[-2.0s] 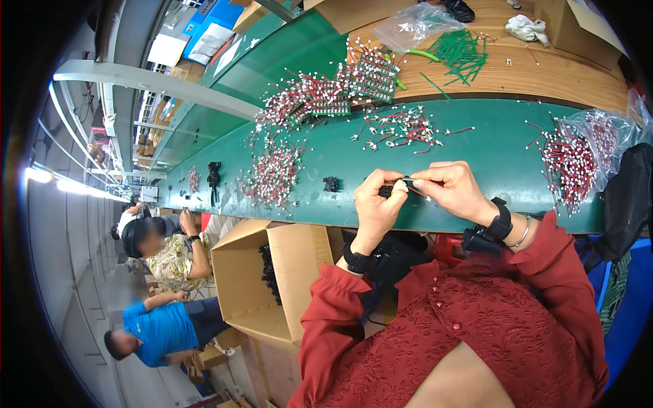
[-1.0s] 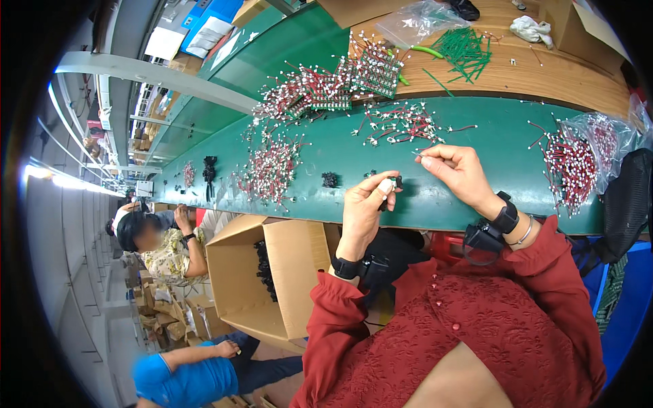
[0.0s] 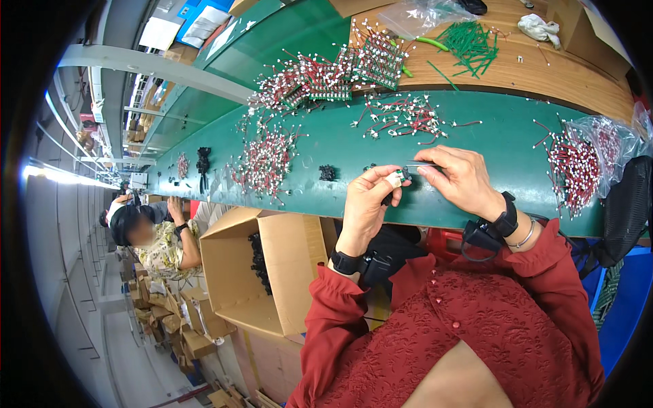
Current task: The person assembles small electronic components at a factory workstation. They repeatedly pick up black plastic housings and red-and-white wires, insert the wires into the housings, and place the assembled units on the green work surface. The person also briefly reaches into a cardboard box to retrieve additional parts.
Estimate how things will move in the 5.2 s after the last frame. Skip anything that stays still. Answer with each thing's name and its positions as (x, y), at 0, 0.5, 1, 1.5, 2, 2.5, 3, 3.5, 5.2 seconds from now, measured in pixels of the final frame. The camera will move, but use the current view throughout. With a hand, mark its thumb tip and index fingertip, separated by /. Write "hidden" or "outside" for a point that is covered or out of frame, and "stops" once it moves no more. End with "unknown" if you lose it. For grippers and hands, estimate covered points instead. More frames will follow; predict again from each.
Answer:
metal tweezers: (422, 164) (415, 175) (412, 178) (413, 179) (413, 179) (413, 187) (412, 185) stops
black plastic housing with red wire: (405, 174) (404, 183) (406, 184) (407, 186) (405, 187) (406, 194) (388, 180) (397, 178) (402, 178)
left hand: (395, 177)/(400, 168) (399, 184)/(401, 177) (398, 185)/(400, 176) (398, 191)/(403, 179) (397, 190)/(400, 180) (403, 197)/(406, 187) (380, 182)/(383, 175) (386, 181)/(388, 173) (393, 184)/(393, 173)
right hand: (423, 172)/(423, 160) (424, 180)/(419, 172) (423, 181)/(419, 174) (425, 183)/(422, 176) stops

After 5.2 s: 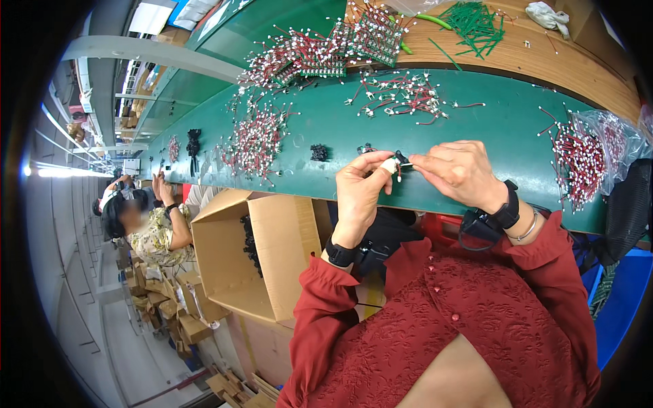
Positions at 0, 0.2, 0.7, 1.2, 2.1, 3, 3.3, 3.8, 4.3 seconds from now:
metal tweezers: (410, 164) (411, 165) (410, 163) (411, 163) (465, 86) (462, 106) (461, 106) (471, 99) (475, 96)
black plastic housing with red wire: (398, 159) (399, 161) (399, 160) (399, 159) (369, 148) stops
black plastic housing with dark wire: (365, 149) (365, 149) (365, 149) (365, 149) (365, 149) (365, 149) (357, 146) (339, 132) (339, 132)
left hand: (389, 165)/(389, 154) (388, 169)/(390, 155) (390, 169)/(390, 155) (392, 166)/(392, 154) (348, 154)/(347, 143) (357, 155)/(350, 147) (358, 152)/(351, 148) (350, 155)/(333, 136) (357, 177)/(376, 161)
right hand: (425, 170)/(418, 162) (424, 171)/(419, 163) (424, 170)/(418, 160) (424, 168)/(418, 161) (465, 95)/(464, 85) (463, 112)/(465, 104) (462, 112)/(463, 103) (468, 105)/(468, 94) (471, 103)/(471, 92)

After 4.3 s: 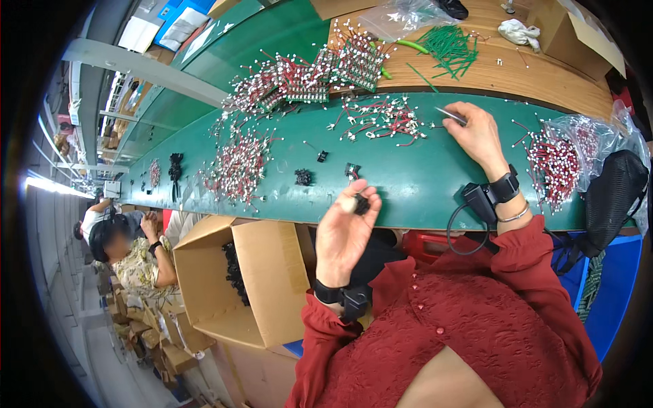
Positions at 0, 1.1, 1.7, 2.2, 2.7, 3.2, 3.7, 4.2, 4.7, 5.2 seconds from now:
metal tweezers: (451, 115) (438, 123) (434, 142) (437, 142) hidden hidden hidden (447, 150) (446, 154) (439, 159)
black plastic housing: (361, 204) (408, 172) (409, 170) (411, 168) (408, 162) (409, 165) (410, 166) (411, 167) (409, 167) (405, 171)
red wire with white connector: hidden hidden (428, 137) (424, 146) (430, 136) (432, 147) (436, 149) (437, 150) (436, 155) (430, 161)
left hand: (343, 199)/(360, 183) (410, 156)/(413, 154) (411, 152)/(411, 147) (403, 150)/(406, 148) (393, 155)/(412, 138) (417, 172)/(410, 145) (418, 177)/(402, 152) (419, 179)/(404, 158) (418, 181)/(404, 157) (414, 181)/(405, 158)
right hand: (448, 122)/(447, 112) (445, 131)/(447, 124) (428, 148)/(427, 149) (426, 148)/(418, 139) (432, 140)/(427, 136) (429, 147)/(424, 145) (422, 159)/(421, 154) (424, 159)/(422, 153) (423, 163)/(422, 156) (422, 166)/(420, 160)

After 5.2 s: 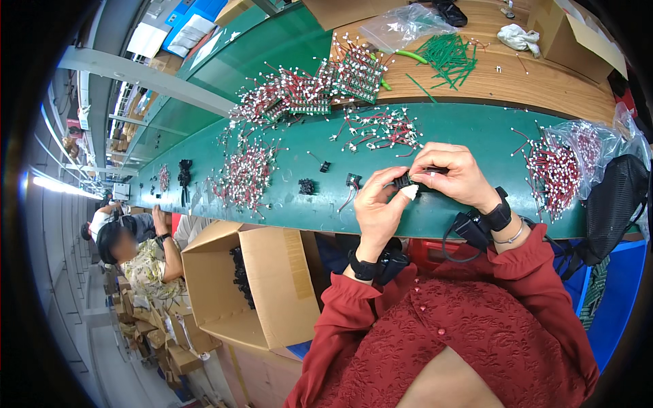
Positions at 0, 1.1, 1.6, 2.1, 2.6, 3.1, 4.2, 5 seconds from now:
metal tweezers: (436, 170) (425, 170) (413, 155) (407, 174) (403, 184) (400, 182) (397, 177) (397, 185)
black plastic housing: (403, 182) (405, 177) (391, 176) (398, 181) (397, 189) (391, 186) (378, 176) (388, 180)
red wire with white connector: (424, 173) (412, 170) (399, 196) (402, 200) (400, 206) (404, 199) (384, 182) (394, 188)
left hand: (412, 191)/(403, 169) (395, 168)/(397, 163) (384, 178)/(384, 169) (388, 182)/(388, 174) (390, 188)/(389, 182) (390, 184)/(387, 182) (369, 177)/(369, 172) (381, 184)/(379, 178)
right hand: (419, 177)/(417, 171) (412, 173)/(412, 166) (417, 167)/(415, 151) (415, 177)/(411, 170) (411, 186)/(410, 180) (407, 185)/(405, 182) (407, 181)/(406, 174) (410, 190)/(406, 182)

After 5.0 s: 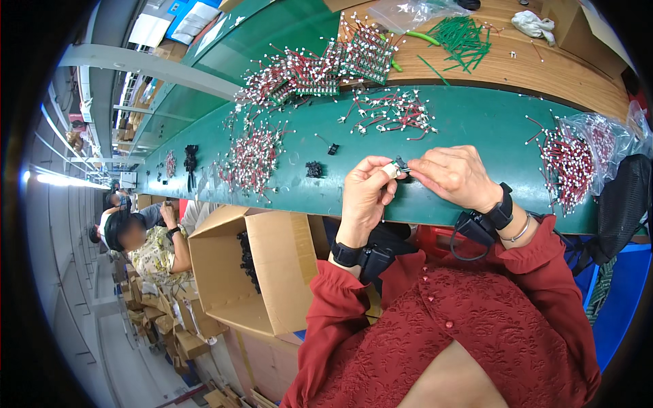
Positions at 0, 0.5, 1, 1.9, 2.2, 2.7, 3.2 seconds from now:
metal tweezers: (408, 169) (410, 172) (410, 170) (420, 137) (433, 121) (438, 128) hidden
black plastic housing: (399, 164) (392, 165) (402, 163) (375, 187) (373, 171) (348, 134) (348, 134)
black plastic housing: hidden hidden hidden hidden hidden (373, 178) (404, 175)
red wire with white connector: (404, 172) (400, 173) (413, 176) (383, 206) stops
left hand: (392, 168)/(389, 161) (386, 167)/(382, 161) (396, 170)/(392, 162) (346, 175)/(342, 159) (370, 181)/(369, 161) (350, 159)/(381, 150) (415, 162)/(416, 155)
right hand: (421, 175)/(417, 166) (422, 178)/(421, 172) (421, 175)/(418, 168) (431, 141)/(428, 132) (442, 127)/(438, 118) (434, 134)/(440, 125) (420, 149)/(415, 149)

